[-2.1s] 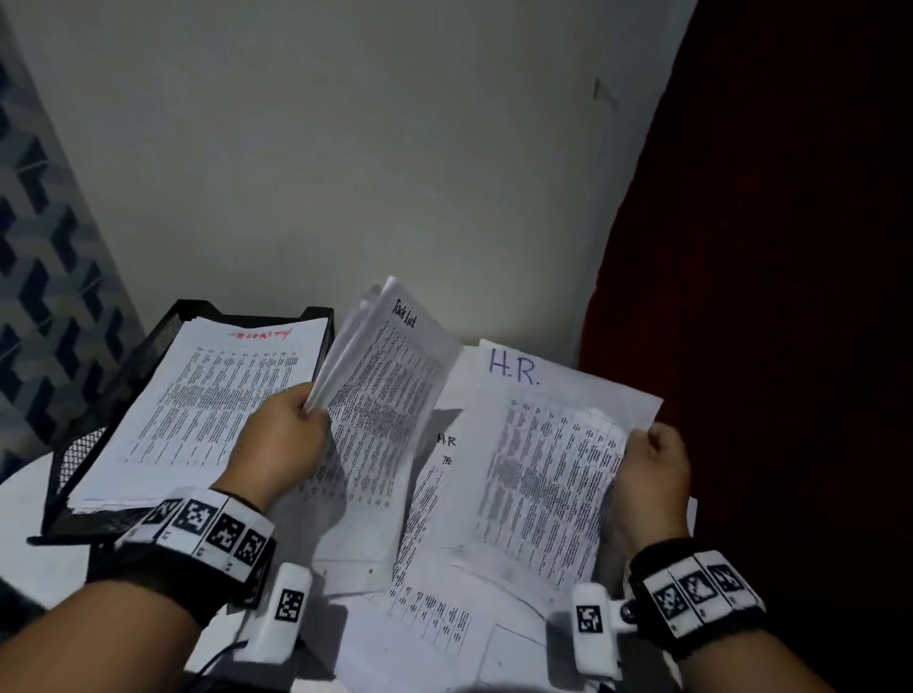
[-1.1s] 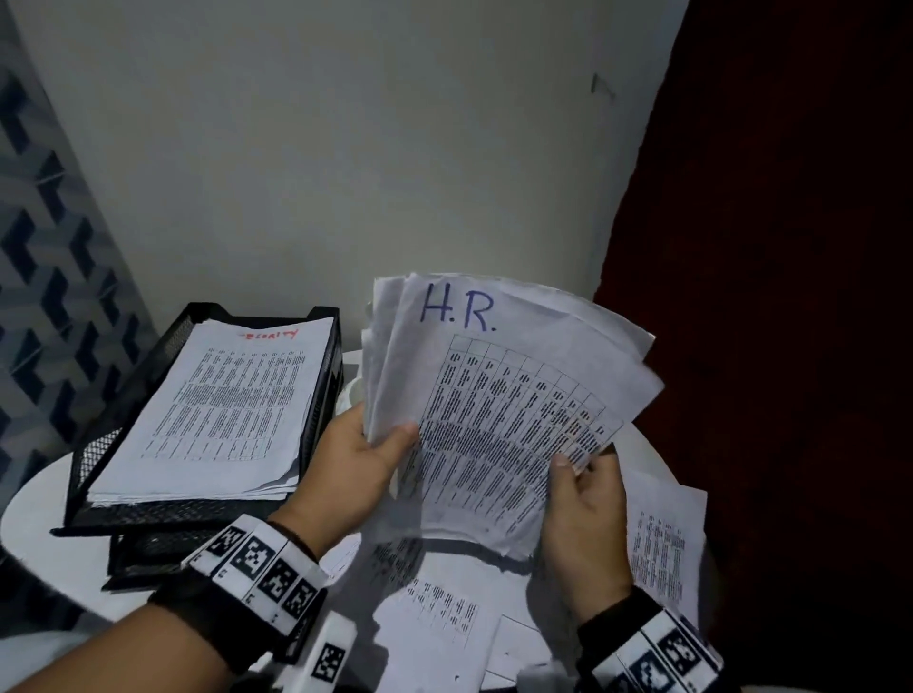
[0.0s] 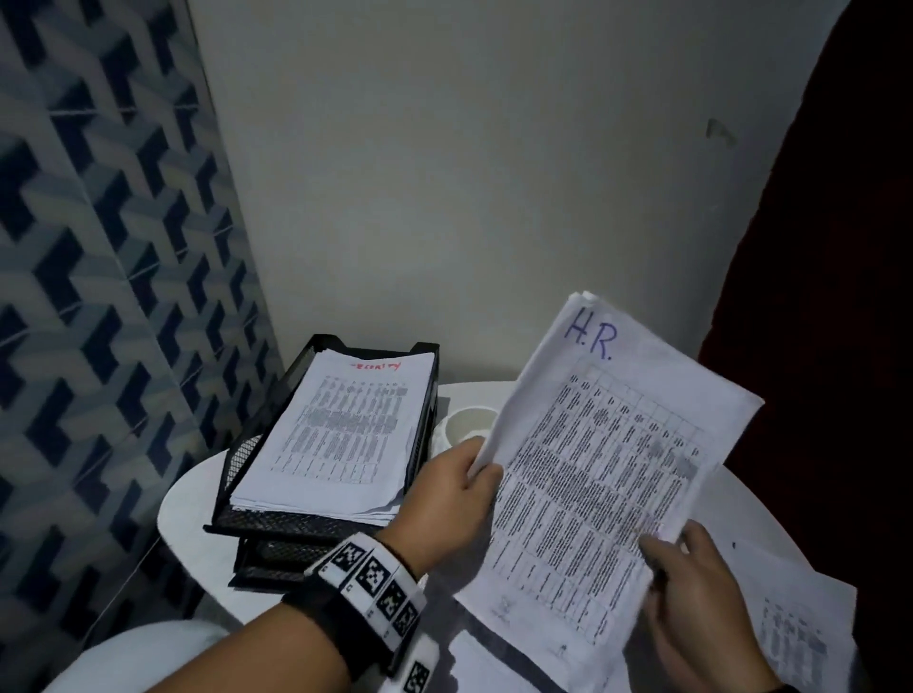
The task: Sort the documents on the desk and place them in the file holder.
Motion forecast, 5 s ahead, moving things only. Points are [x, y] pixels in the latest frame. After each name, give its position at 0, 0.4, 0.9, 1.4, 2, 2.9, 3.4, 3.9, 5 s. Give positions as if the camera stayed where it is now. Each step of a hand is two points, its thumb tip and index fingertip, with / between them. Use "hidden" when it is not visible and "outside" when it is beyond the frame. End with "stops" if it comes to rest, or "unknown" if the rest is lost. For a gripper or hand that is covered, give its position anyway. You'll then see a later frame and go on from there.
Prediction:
sheet marked H.R. in blue: [599, 486] [345, 371] [355, 433] [362, 434] [347, 435] stops
sheet marked ADMIN: hidden [591, 562] [591, 562] [591, 562] [591, 562] [601, 476] [499, 477] [481, 494] [497, 557]
printed sheet marked HR: hidden [495, 587] [495, 587] [495, 587] [495, 587] [495, 587] [495, 587] [563, 589] hidden
printed sheet marked HR: hidden hidden hidden hidden [771, 651] [771, 651] [771, 651] [771, 651] [656, 642]
left hand: [496, 461]/[503, 469] [260, 391]/[279, 372] [278, 438]/[280, 403] [290, 416]/[296, 390] [479, 470]/[486, 466] [539, 489]/[499, 463] [468, 475]/[457, 484] [453, 478]/[451, 482] [481, 496]/[486, 496]
right hand: [640, 540]/[639, 511] [609, 537]/[633, 518] [592, 536]/[567, 537] [613, 564]/[622, 551] [692, 641]/[708, 654] [646, 572]/[642, 539] [588, 582]/[621, 571] [616, 641]/[599, 622] [704, 675]/[731, 686]

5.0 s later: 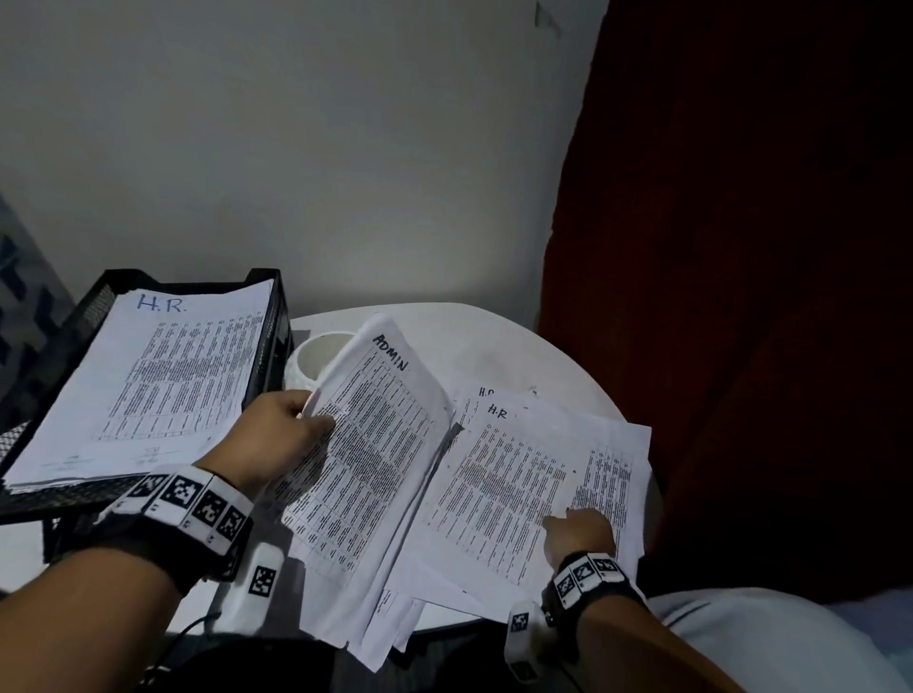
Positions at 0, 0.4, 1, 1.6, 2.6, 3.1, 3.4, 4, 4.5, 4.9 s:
sheet marked ADMIN: [364, 472] [364, 450] [388, 439] [356, 442] hidden hidden hidden hidden hidden hidden
printed sheet marked HR: [496, 503] [522, 486] [482, 410] hidden hidden hidden hidden hidden hidden hidden
printed sheet marked H.R: [478, 397] [478, 397] [478, 397] [477, 484] [362, 473] [361, 473] [354, 464] [354, 423] [346, 398] hidden
sheet marked I.T.: hidden hidden hidden hidden [477, 489] [477, 489] [483, 490] [480, 383] [448, 377] [436, 411]
left hand: [331, 415]/[336, 414] [331, 403]/[335, 404] [324, 396]/[321, 387] [315, 407]/[320, 397] [329, 379]/[339, 411] [314, 452]/[335, 437] [307, 441]/[324, 427] [328, 417]/[347, 401] [372, 399]/[376, 392] [370, 414]/[377, 388]
right hand: [547, 519]/[568, 522] [586, 498]/[580, 488] [463, 477]/[447, 453] [558, 529]/[558, 522] [441, 554]/[414, 518] [512, 513]/[557, 492] [547, 516]/[545, 516] [557, 432]/[554, 419] [507, 439]/[499, 389] [512, 435]/[508, 406]

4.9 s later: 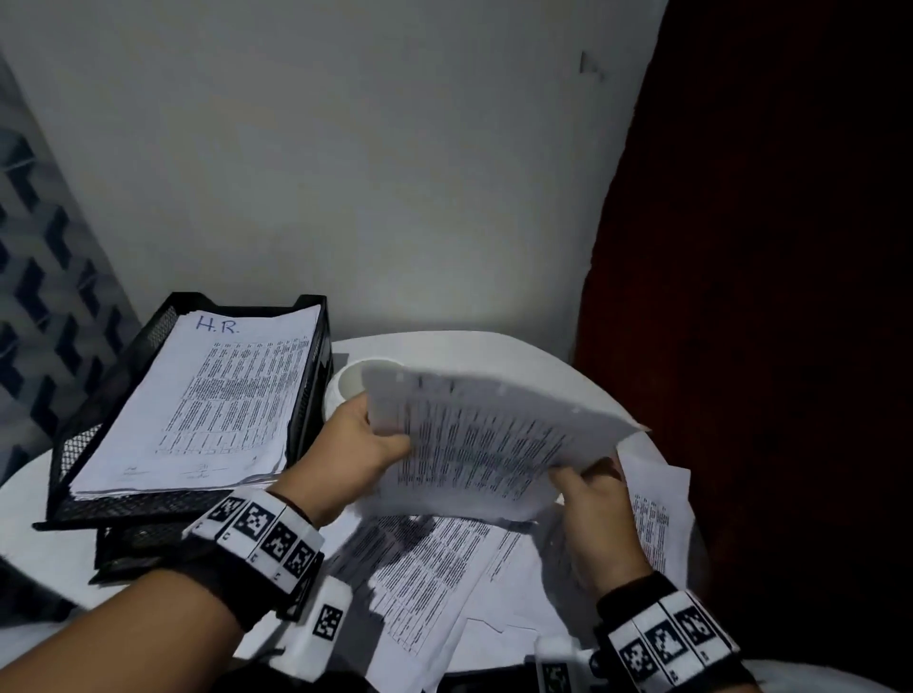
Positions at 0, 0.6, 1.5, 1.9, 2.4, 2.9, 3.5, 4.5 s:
sheet marked I.T.: [478, 446] [462, 480] [139, 348] outside [145, 604] [214, 557] [229, 528] hidden
left hand: [411, 444]/[420, 419] [395, 459]/[418, 422] outside/[2, 393] outside [35, 616]/[37, 627] [133, 588]/[118, 624] [160, 536]/[142, 530] [422, 447]/[421, 450]
right hand: [553, 474]/[549, 444] [525, 501]/[523, 453] [556, 443]/[553, 410] unknown

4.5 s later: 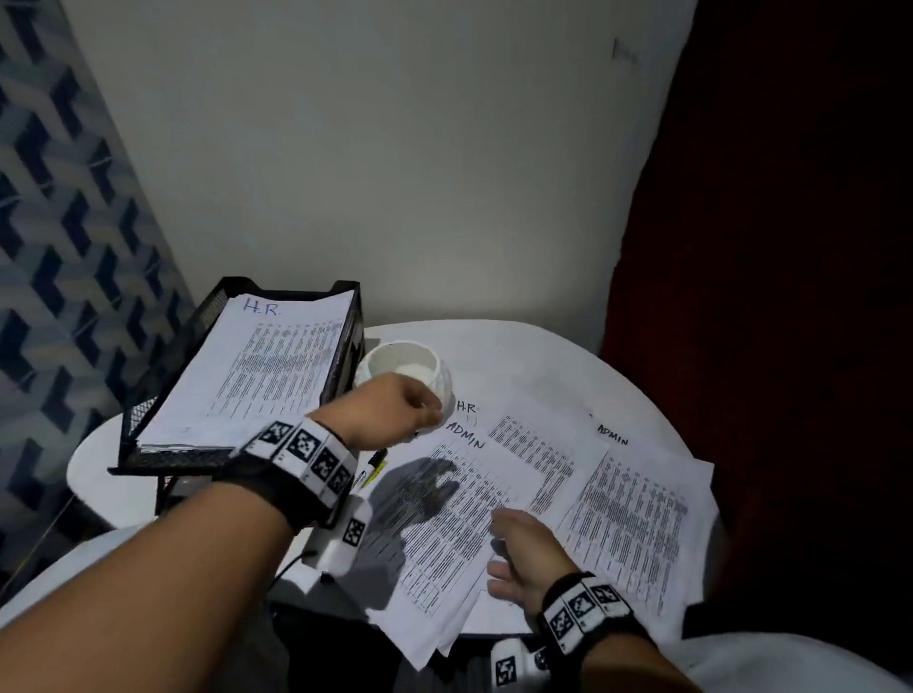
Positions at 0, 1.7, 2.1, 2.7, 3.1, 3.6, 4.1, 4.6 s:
sheet marked ADMIN in large letters: [442, 529] [416, 391] [404, 391] [419, 338] [404, 320] [407, 328] [435, 325] hidden
unlabelled printed sheet: [535, 457] hidden [550, 408] [493, 397] [458, 381] [438, 396] [473, 320] hidden
sheet marked ADMIN in small letters: [631, 529] [631, 529] [631, 529] [631, 529] [631, 529] [614, 438] [508, 388] [449, 377]
left hand: [439, 419]/[439, 422] [377, 367]/[377, 358] [359, 361]/[376, 351] [431, 404]/[431, 406] [396, 383]/[399, 386] [383, 384]/[392, 383] [428, 399]/[443, 402] [390, 393]/[401, 387]

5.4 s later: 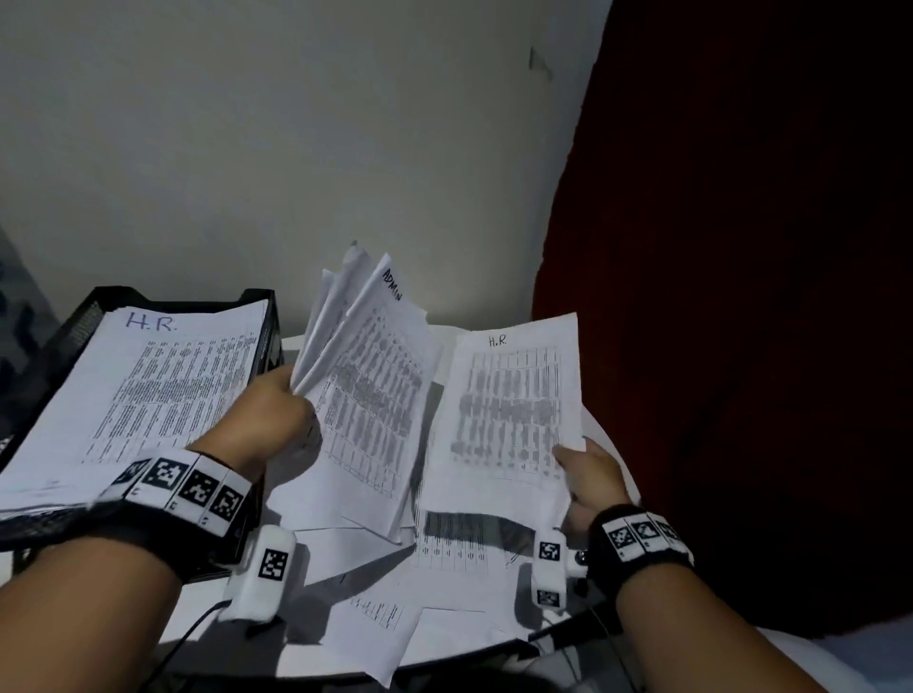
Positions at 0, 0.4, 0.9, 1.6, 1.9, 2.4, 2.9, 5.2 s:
sheet marked ADMIN in small letters: [368, 400] [400, 319] hidden hidden hidden hidden hidden hidden
printed sheet marked H.R: [506, 417] [430, 419] [399, 409] [377, 407] [389, 371] [463, 269] hidden hidden
sheet marked IT: [554, 477] [554, 477] [554, 477] [556, 401] [505, 399] [444, 428] [439, 448] hidden
left hand: [295, 416]/[318, 389] [361, 391]/[365, 395] [328, 413]/[338, 406] [313, 409]/[327, 398] [329, 407]/[339, 389] [392, 391]/[376, 391] [372, 426]/[379, 396] unknown
right hand: [551, 457]/[545, 444] [465, 484]/[459, 450] [532, 516]/[599, 515] [597, 420]/[587, 415] [556, 412]/[549, 393] [499, 431]/[492, 414] [487, 443]/[497, 413] unknown

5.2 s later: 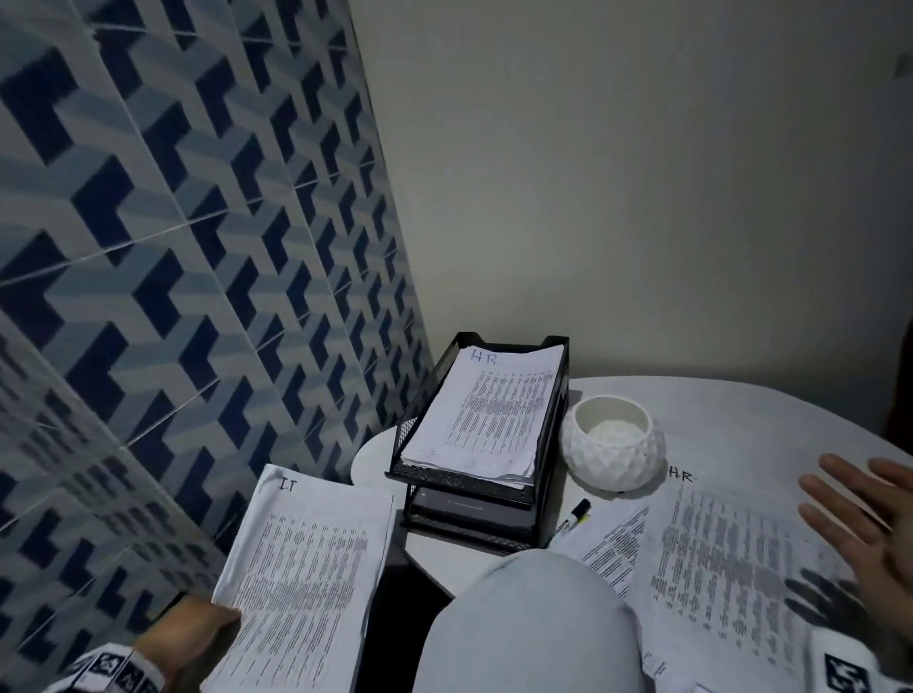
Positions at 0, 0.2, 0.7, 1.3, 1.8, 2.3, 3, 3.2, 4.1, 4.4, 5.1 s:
sheet marked IT: hidden [365, 578] [465, 548] [465, 530] [469, 511] hidden hidden hidden hidden hidden hidden
hole-punched sheet marked HR: [728, 572] [728, 572] [728, 572] [728, 572] [728, 572] [728, 572] [728, 572] [735, 521] [674, 409] [674, 412] [656, 382]
sheet marked HR in small letters: hidden hidden hidden hidden hidden hidden [812, 504] [812, 504] [812, 504] [807, 527] [800, 401]

